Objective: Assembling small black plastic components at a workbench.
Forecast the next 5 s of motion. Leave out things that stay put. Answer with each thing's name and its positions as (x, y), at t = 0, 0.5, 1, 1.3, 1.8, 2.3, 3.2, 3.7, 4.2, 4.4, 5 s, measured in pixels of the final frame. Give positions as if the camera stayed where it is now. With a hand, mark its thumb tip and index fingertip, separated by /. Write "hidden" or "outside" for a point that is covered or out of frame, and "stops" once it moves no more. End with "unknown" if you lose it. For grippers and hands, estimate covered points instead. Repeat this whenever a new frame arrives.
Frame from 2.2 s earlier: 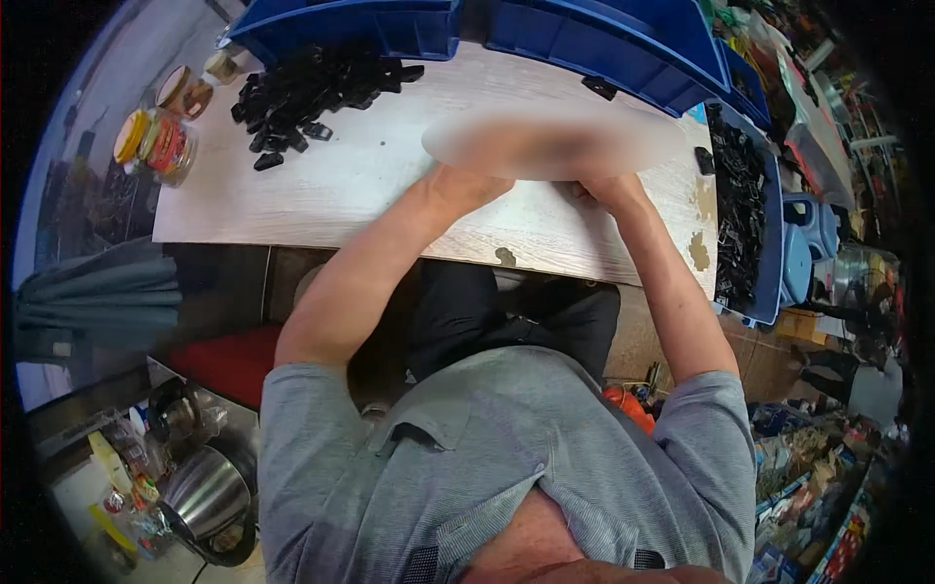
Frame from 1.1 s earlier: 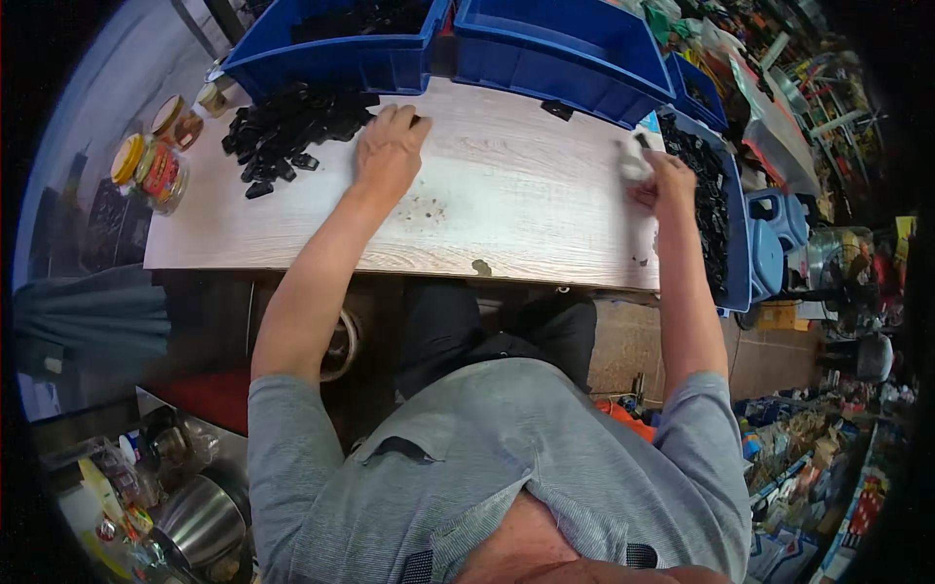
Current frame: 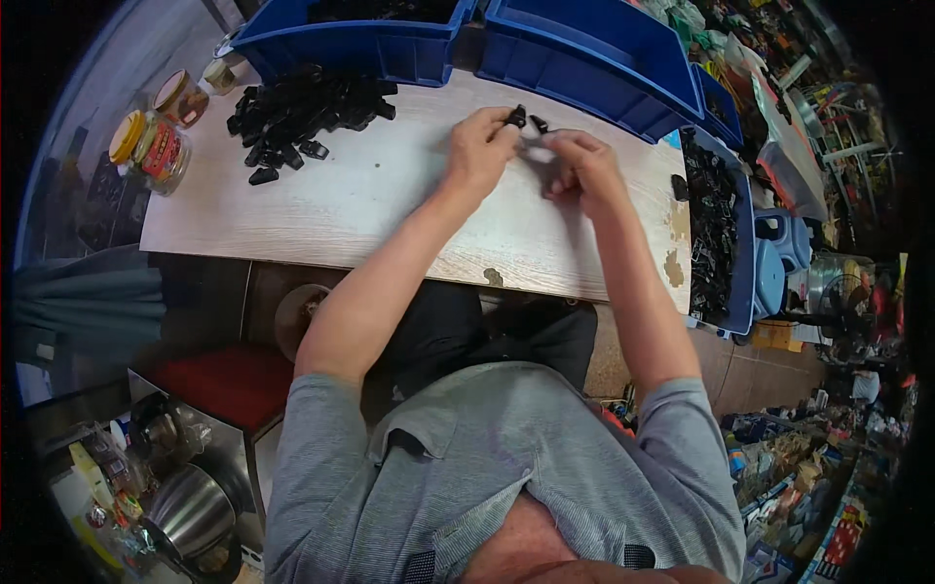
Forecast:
black plastic clip piece: (539, 124) (537, 143) (537, 152) (543, 154) (552, 160) hidden hidden hidden hidden hidden hidden
black plastic cover piece: (516, 117) (521, 136) (525, 147) (535, 153) (549, 159) hidden hidden hidden hidden hidden hidden
left hand: (512, 129)/(512, 116) (510, 139)/(516, 125) (515, 150)/(524, 136) (525, 153)/(537, 141) (518, 172)/(538, 150) (510, 169)/(516, 150) (505, 166)/(507, 152) (498, 166)/(502, 151) (492, 170)/(500, 150) (493, 169)/(501, 148) (496, 164)/(500, 144)
right hand: (551, 136)/(551, 138) (522, 158)/(530, 151) (521, 166)/(527, 156) (522, 167)/(529, 157) (528, 172)/(531, 158) (701, 204)/(705, 207) (686, 201)/(687, 194) (660, 186)/(673, 179) (701, 208)/(711, 208) (706, 213)/(716, 214) (658, 212)/(666, 208)

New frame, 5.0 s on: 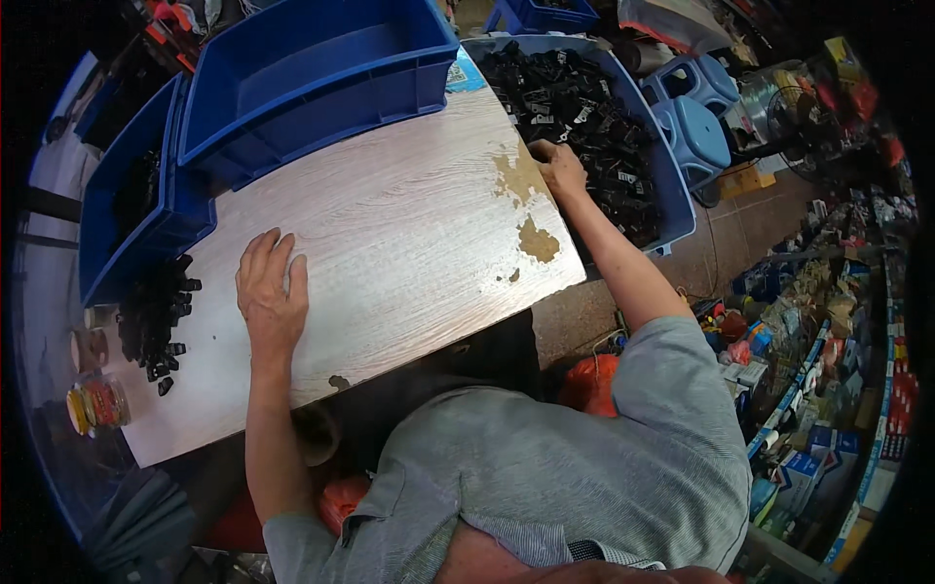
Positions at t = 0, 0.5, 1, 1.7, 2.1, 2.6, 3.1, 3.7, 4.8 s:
left hand: (297, 259)/(289, 238) (310, 244)/(299, 225) (287, 317)/(278, 302) (213, 398)/(204, 386) (216, 394)/(206, 387) (212, 401)/(203, 390) (221, 398)/(210, 393) (341, 418)/(335, 413) (334, 411)/(330, 403)
right hand: (521, 156)/(532, 143) (576, 148)/(586, 141) (550, 113)/(549, 104) (536, 107)/(535, 107) (533, 113)/(532, 109) (521, 129)/(519, 123) (529, 125)/(525, 115) (555, 98)/(569, 95) (522, 145)/(539, 133)

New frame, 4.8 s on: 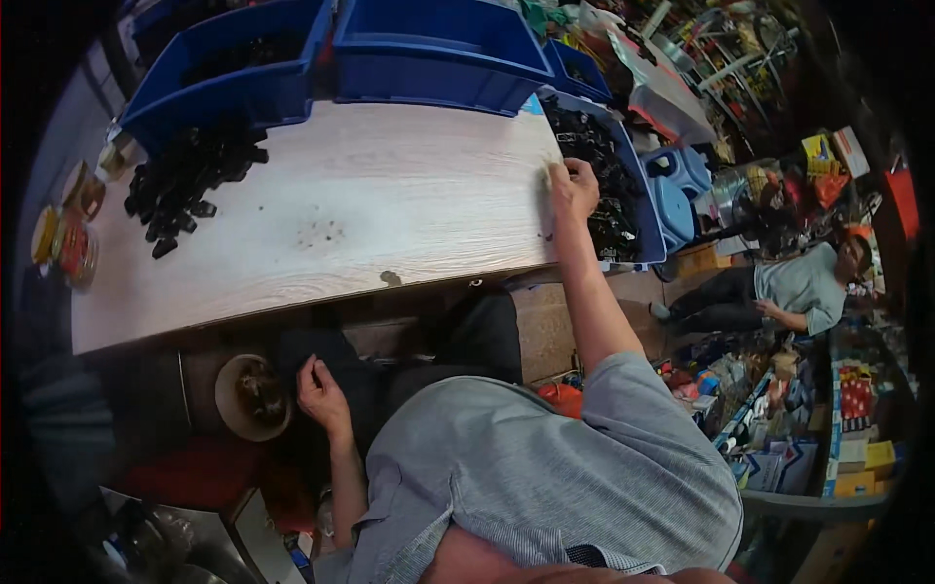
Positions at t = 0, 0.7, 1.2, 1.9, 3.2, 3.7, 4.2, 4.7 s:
left hand: (316, 363)/(311, 357) (316, 362)/(311, 356) (321, 363)/(316, 357) (410, 144)/(415, 109) (413, 64)/(404, 44) (394, 60)/(383, 48) (389, 68)/(384, 47) (385, 75)/(386, 45)
right hand: (554, 164)/(565, 161) (560, 116)/(581, 111) (552, 132)/(565, 128) (544, 152)/(554, 146) (536, 154)/(543, 150) stops

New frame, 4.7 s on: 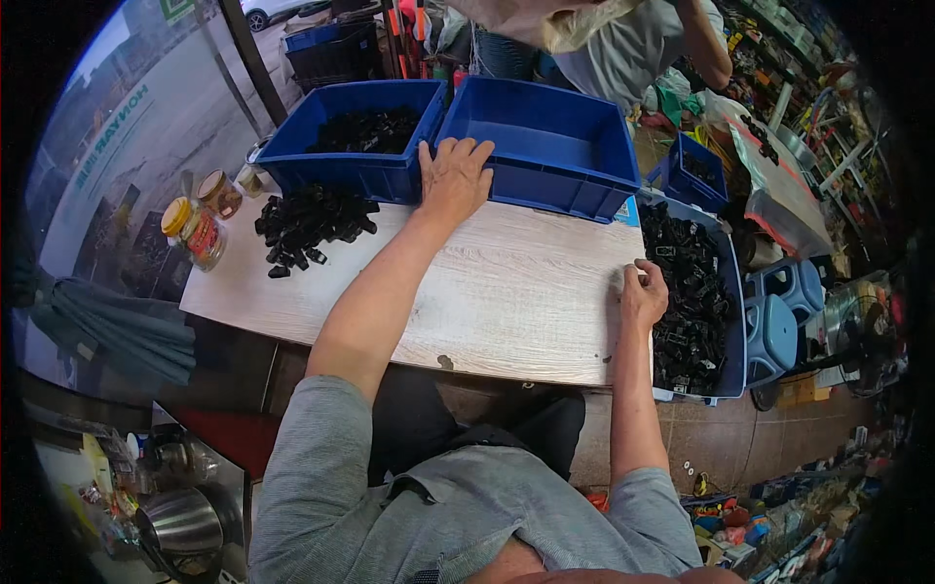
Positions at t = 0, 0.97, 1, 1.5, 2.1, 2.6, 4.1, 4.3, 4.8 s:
left hand: (488, 173)/(489, 144) (487, 173)/(489, 143) (487, 173)/(488, 142) (488, 173)/(488, 143) (489, 169)/(486, 141) (521, 127)/(491, 92) (526, 124)/(520, 98) (524, 119)/(517, 98) (527, 102)/(520, 81)

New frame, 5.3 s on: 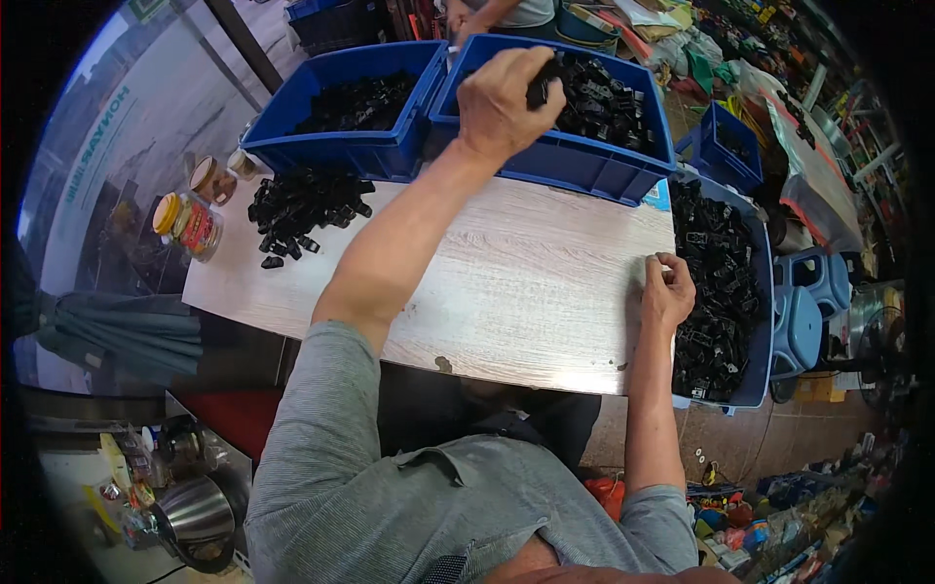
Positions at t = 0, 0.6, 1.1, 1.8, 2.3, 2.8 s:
handful of black plastic parts: (542, 83) (536, 198) (529, 209) stops
handful of black plastic parts: hidden hidden hidden hidden (549, 80) (527, 81)
left hand: (555, 82)/(548, 57) (548, 205)/(547, 174) (569, 134)/(566, 93) (549, 101)/(554, 71) (554, 88)/(546, 65) (549, 69)/(538, 49)

